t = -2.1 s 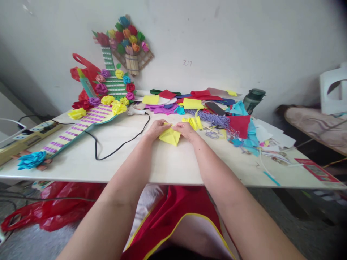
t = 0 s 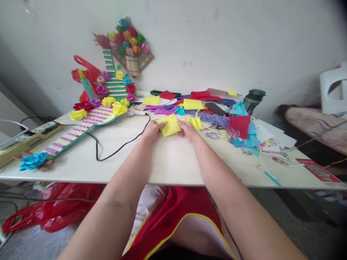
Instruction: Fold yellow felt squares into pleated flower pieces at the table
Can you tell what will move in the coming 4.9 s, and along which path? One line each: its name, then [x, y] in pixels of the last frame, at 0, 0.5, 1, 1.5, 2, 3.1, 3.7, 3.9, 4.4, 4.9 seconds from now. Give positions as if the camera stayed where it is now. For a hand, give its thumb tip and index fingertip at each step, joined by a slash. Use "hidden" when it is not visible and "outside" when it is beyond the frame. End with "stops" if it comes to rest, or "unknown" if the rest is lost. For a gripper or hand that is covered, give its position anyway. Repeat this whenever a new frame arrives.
left hand: [169, 123]/[166, 122] [168, 123]/[163, 120] [169, 125]/[169, 123] [171, 129]/[171, 128] [171, 131]/[171, 128] [168, 126]/[168, 124] stops
right hand: [175, 120]/[176, 126] [174, 126]/[178, 120] [174, 128]/[173, 124] [173, 130]/[172, 127] [172, 129]/[172, 128] [173, 130]/[166, 127] [168, 129]/[167, 128] [168, 129]/[169, 128] [169, 127]/[171, 129] [171, 126]/[173, 129]

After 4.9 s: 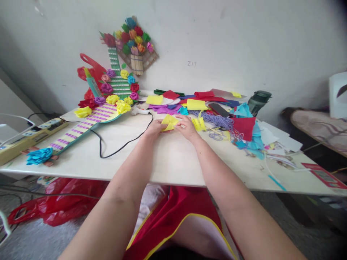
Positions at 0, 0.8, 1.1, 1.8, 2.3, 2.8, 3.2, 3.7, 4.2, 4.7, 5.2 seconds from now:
yellow felt square: [170, 122] [171, 122] [170, 123] [173, 124] [175, 126] [175, 127] [176, 124] [177, 121] stops
left hand: [171, 126]/[172, 123] [172, 123]/[173, 123] [174, 126]/[173, 125] [174, 126]/[175, 125] [174, 128]/[175, 128] [177, 130]/[176, 125] [174, 129]/[174, 120] [175, 126]/[173, 124] [174, 124]/[172, 126] [179, 128]/[177, 128] [176, 122]/[177, 133]
right hand: [174, 126]/[176, 129] [174, 126]/[176, 128] [174, 126]/[177, 128] [175, 128]/[176, 121] [181, 118]/[180, 123] [174, 128]/[179, 130] [176, 124]/[179, 126] [179, 121]/[179, 122] stops

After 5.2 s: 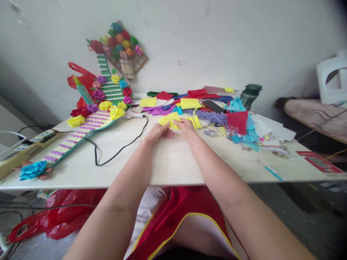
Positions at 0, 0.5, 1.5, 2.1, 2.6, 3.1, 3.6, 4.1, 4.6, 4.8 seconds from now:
left hand: [170, 122]/[173, 134] [167, 122]/[166, 127] [169, 129]/[168, 129] [168, 123]/[167, 124] [168, 123]/[168, 126] [169, 123]/[169, 127] [169, 122]/[170, 126] [167, 122]/[167, 124] [167, 126]/[167, 127] [169, 129]/[168, 129]
right hand: [172, 121]/[173, 122] [174, 120]/[175, 120] [169, 122]/[172, 127] [167, 125]/[169, 126] [165, 127]/[168, 130] [164, 130]/[167, 130] [162, 132]/[167, 134] [169, 120]/[171, 128] [174, 117]/[175, 123] [171, 125]/[173, 126]

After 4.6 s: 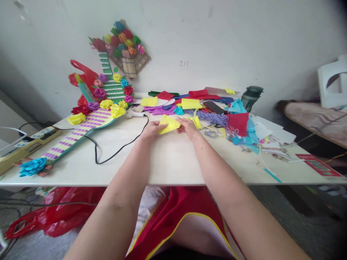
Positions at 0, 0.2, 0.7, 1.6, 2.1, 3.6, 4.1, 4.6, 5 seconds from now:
yellow felt square: [169, 124] [170, 126] [170, 127] [170, 129] stops
right hand: [175, 117]/[176, 123] [171, 125]/[174, 126] [170, 128]/[174, 128] [174, 127]/[172, 124] [175, 127]/[173, 125] [172, 128]/[174, 130] stops

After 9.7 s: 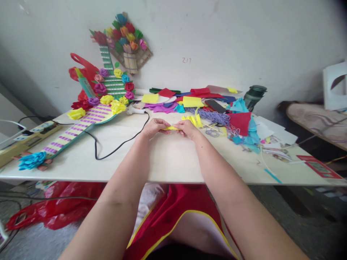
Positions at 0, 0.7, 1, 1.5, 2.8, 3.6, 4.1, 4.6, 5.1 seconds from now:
yellow felt square: [171, 128] [170, 126] [170, 124] [170, 124] [170, 124] [170, 122] [172, 124] [169, 121] [169, 121]
left hand: [169, 128]/[169, 126] [164, 126]/[165, 123] [161, 122]/[163, 120] [161, 121]/[163, 122] [160, 117]/[163, 121] [165, 116]/[165, 123] [167, 120]/[166, 123] [163, 119]/[164, 121] [162, 119]/[164, 120]
right hand: [172, 126]/[176, 129] [172, 124]/[178, 128] [174, 122]/[179, 127] [174, 121]/[179, 127] [174, 123]/[179, 127] [173, 121]/[177, 126] [176, 118]/[175, 124] [176, 123]/[175, 121] [176, 122]/[175, 121]

